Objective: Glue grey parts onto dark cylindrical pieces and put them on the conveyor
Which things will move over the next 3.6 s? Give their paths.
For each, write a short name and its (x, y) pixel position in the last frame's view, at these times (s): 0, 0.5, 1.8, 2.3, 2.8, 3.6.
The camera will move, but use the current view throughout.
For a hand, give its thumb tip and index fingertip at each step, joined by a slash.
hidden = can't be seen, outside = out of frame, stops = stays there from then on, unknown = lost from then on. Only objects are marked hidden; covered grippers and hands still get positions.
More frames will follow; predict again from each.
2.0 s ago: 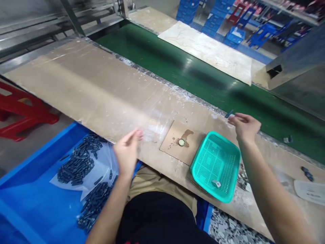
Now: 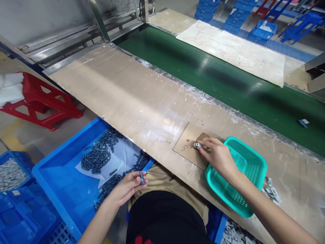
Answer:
green plastic basket: (238, 175) (238, 175) (238, 175) (257, 199) outside outside
small grey part: (198, 145) (207, 160) (254, 114) (277, 106) stops
dark cylindrical piece: (142, 178) (191, 159) (253, 118) (277, 108) stops
left hand: (142, 178)/(144, 175) (197, 164)/(189, 156) (176, 162)/(177, 154) unknown
right hand: (200, 146)/(197, 144) (205, 166)/(203, 160) (283, 107)/(282, 107) outside/(297, 229) unknown

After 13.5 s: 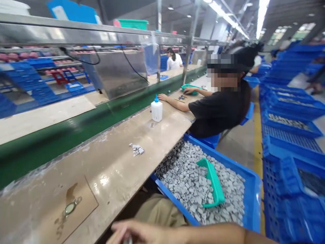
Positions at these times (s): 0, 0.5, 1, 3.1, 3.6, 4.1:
green plastic basket: (212, 182) (212, 182) (211, 178) (212, 188) (209, 188) (210, 190)
heap of small grey parts: hidden hidden hidden (207, 185) (201, 190) (206, 192)
right hand: outside (227, 216)/(219, 205) (216, 184)/(220, 167) (221, 195)/(220, 174) (214, 188)/(213, 170) (222, 195)/(217, 178)

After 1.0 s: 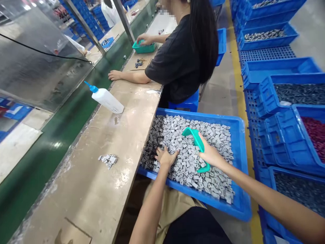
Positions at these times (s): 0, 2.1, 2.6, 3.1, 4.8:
green plastic basket: (197, 148) (201, 156) (197, 158) (200, 158) hidden
left hand: (178, 152)/(165, 148) (193, 156)/(193, 147) (180, 139)/(175, 136) (191, 149)/(192, 142) outside
right hand: (201, 155)/(202, 135) (209, 161)/(204, 140) (201, 159)/(197, 139) (210, 161)/(203, 144) unknown

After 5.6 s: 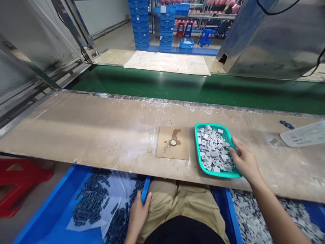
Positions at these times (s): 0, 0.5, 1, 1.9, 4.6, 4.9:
small grey part: hidden hidden hidden (166, 144) (228, 100) (228, 100)
dark cylindrical piece: hidden hidden (96, 226) (142, 181) (230, 101) (230, 101)
small grey part: hidden hidden hidden hidden (182, 134) (159, 146)
left hand: (145, 193)/(144, 190) (106, 221)/(99, 213) (106, 219)/(110, 212) (142, 178)/(146, 178) unknown

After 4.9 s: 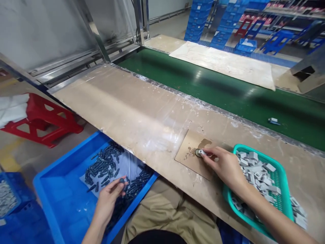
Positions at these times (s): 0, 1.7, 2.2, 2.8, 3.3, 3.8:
small grey part: (202, 153) (277, 112) (303, 127) stops
dark cylindrical piece: (123, 181) (274, 108) (295, 122) stops
small grey part: hidden hidden hidden (218, 152) (202, 153) (209, 173)
dark cylindrical piece: hidden hidden hidden (108, 190) (169, 179) (199, 167)
left hand: (126, 181)/(125, 178) (120, 159)/(109, 151) unknown
right hand: (203, 154)/(201, 153) (269, 113)/(269, 114) (249, 155)/(241, 155) (217, 155)/(212, 148) (204, 153)/(200, 150) (209, 180)/(209, 170)

